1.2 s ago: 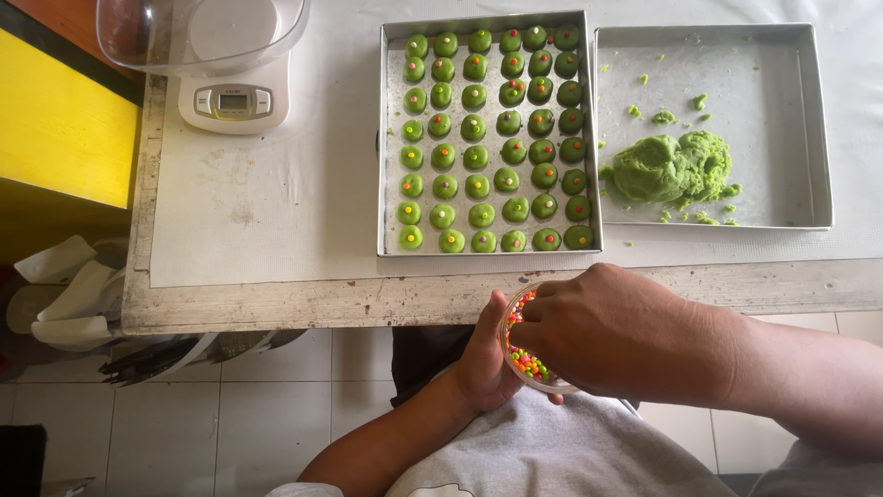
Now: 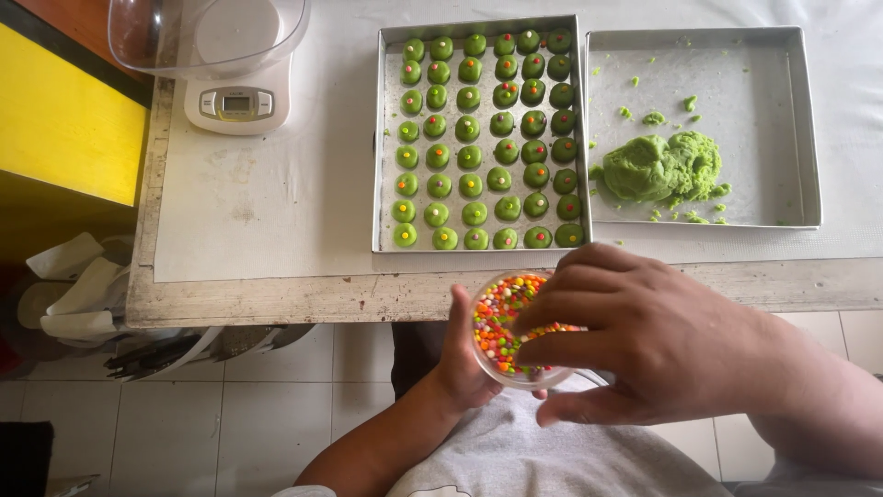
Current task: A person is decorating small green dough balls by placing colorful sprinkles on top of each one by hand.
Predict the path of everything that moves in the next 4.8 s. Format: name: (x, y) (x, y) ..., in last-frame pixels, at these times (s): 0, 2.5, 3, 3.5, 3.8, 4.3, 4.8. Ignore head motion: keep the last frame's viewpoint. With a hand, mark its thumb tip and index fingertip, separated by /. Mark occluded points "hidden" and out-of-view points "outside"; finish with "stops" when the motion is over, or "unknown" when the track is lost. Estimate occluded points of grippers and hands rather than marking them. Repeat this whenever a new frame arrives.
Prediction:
clear plastic cup of colorful sprinkles: (524, 330) hidden hidden hidden hidden hidden (852, 118)
large lump of green dough: (661, 168) (661, 168) (661, 168) (661, 168) (661, 168) (650, 161) (708, 107)
left hand: (454, 289)/(550, 288) (387, 171)/(373, 162) (490, 113)/(475, 99) (398, 117)/(389, 111) (384, 122)/(376, 115) (389, 129)/(382, 121) (387, 132)/(381, 126)

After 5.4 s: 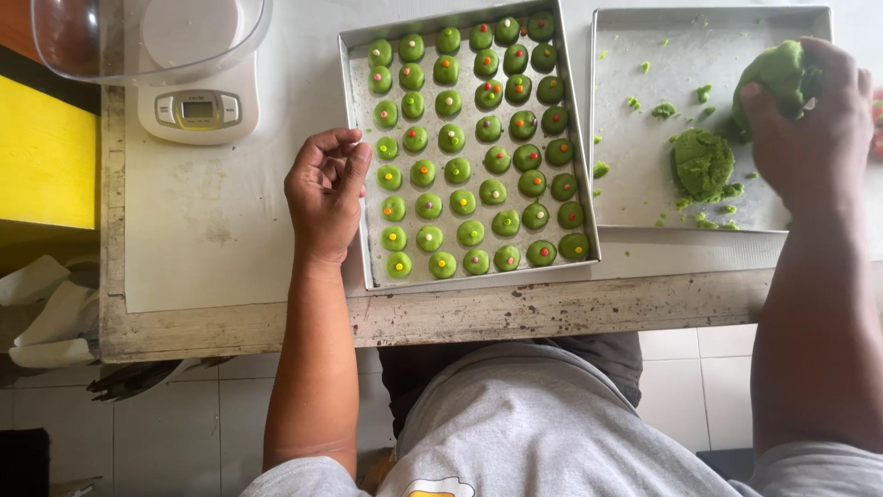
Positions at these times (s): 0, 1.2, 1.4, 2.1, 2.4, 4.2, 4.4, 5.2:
large lump of green dough: (775, 86) (736, 84) stops
small lump of green dough: (702, 164) (702, 164) (740, 157) (731, 170) stops
right hand: (756, 94)/(803, 49) (760, 153)/(774, 120) (716, 179)/(754, 127) (678, 112)/(719, 32) (708, 107)/(768, 23) unknown

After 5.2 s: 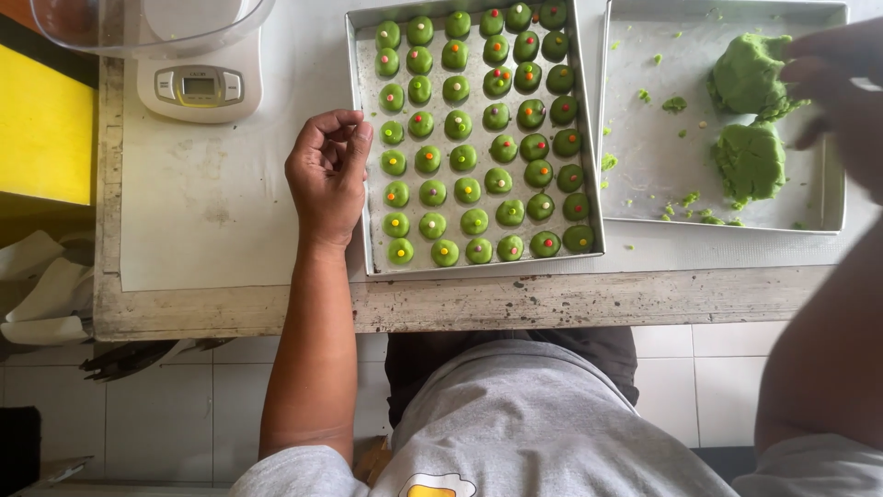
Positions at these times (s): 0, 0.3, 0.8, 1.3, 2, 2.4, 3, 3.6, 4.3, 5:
clear plastic cup of colorful sprinkles: outside outside hidden hidden hidden hidden (835, 120) (523, 387) (495, 346) (499, 319)
left hand: (365, 127)/(360, 121) (358, 126)/(351, 118) (375, 136)/(348, 106) (378, 138)/(350, 106) (369, 134)/(344, 104) (333, 135)/(315, 106) (428, 210)/(431, 175) (455, 326)/(525, 261) (466, 291)/(541, 251) (466, 287)/(545, 249)
right hand: (755, 70)/(761, 59) (607, 59)/(605, 54) (563, 44)/(556, 27) (552, 34)/(535, 24) (787, 112)/(777, 43) unknown

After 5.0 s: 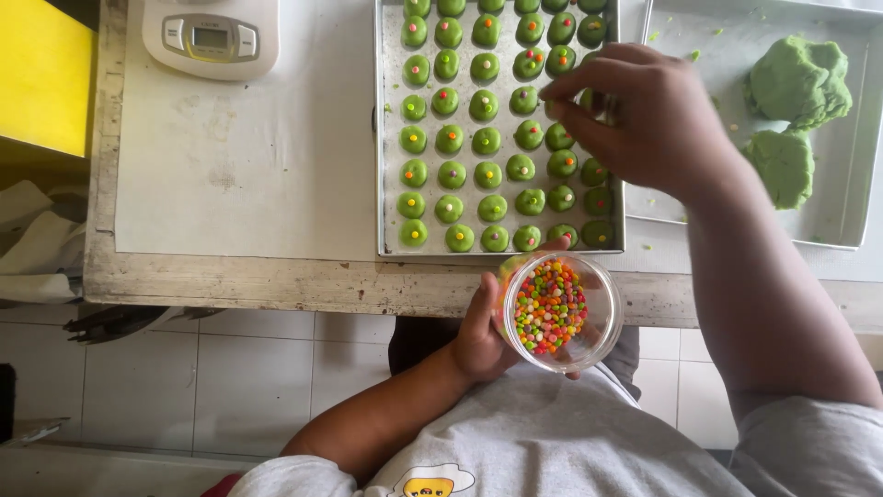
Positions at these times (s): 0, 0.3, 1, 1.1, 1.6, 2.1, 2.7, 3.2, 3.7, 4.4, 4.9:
clear plastic cup of colorful sprinkles: (559, 311) (556, 308) (561, 310) (561, 308) (560, 307) (522, 305) (547, 309) stops
left hand: (487, 273)/(568, 240) (483, 275)/(563, 245) (488, 275)/(564, 238) (487, 276)/(564, 237) (487, 273)/(566, 237) (484, 269)/(561, 242) (476, 277)/(573, 271) (477, 275)/(558, 242) stops
right hand: (553, 106)/(550, 95) (545, 91)/(540, 81) (545, 96)/(528, 81) (545, 91)/(531, 80) (547, 89)/(540, 74) (547, 320)/(537, 317) (553, 287)/(539, 284) (526, 59)/(523, 55) (546, 91)/(544, 88) (546, 97)/(543, 88) (544, 98)/(541, 87)

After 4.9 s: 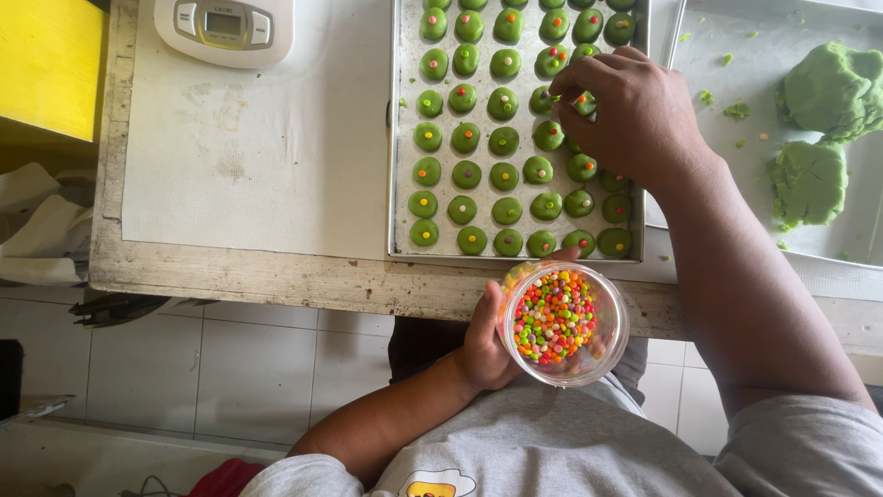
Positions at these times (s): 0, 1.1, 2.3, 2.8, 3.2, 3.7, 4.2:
right hand: (566, 104)/(564, 92) (572, 97)/(572, 91) (567, 91)/(563, 83) (551, 62)/(547, 50) (529, 56)/(511, 35) (525, 49)/(512, 31) (547, 202)/(543, 205)

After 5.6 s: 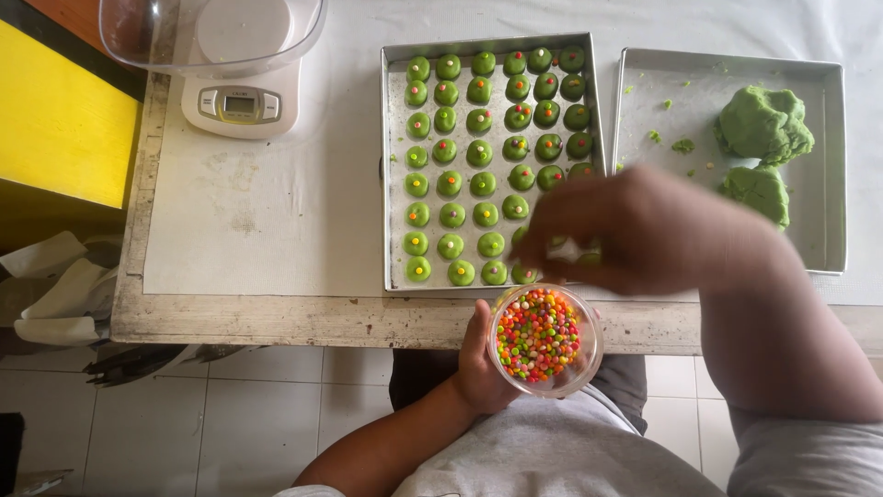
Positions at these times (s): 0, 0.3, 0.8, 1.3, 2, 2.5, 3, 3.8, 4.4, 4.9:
clear plastic cup of colorful sprinkles: (546, 340) (538, 335) (537, 336) (539, 336) (540, 339) (518, 335) (515, 337) (538, 370) (532, 379) (562, 383)
left hand: (479, 302)/(567, 308) (475, 299)/(556, 279) (472, 300)/(556, 276) (473, 299)/(558, 276) (473, 300)/(560, 278) (478, 293)/(564, 280) (482, 299)/(559, 282) (481, 330)/(563, 310) (469, 336)/(551, 316) (504, 328)/(595, 318)
right hand: (530, 274)/(518, 264) (500, 113)/(500, 103) (480, 104)/(475, 101) (480, 97)/(471, 101) (496, 112)/(477, 109) (538, 366)/(542, 374) (529, 345)/(539, 363) (578, 430)/(554, 432) (605, 364)/(570, 365) (617, 251)/(603, 260)

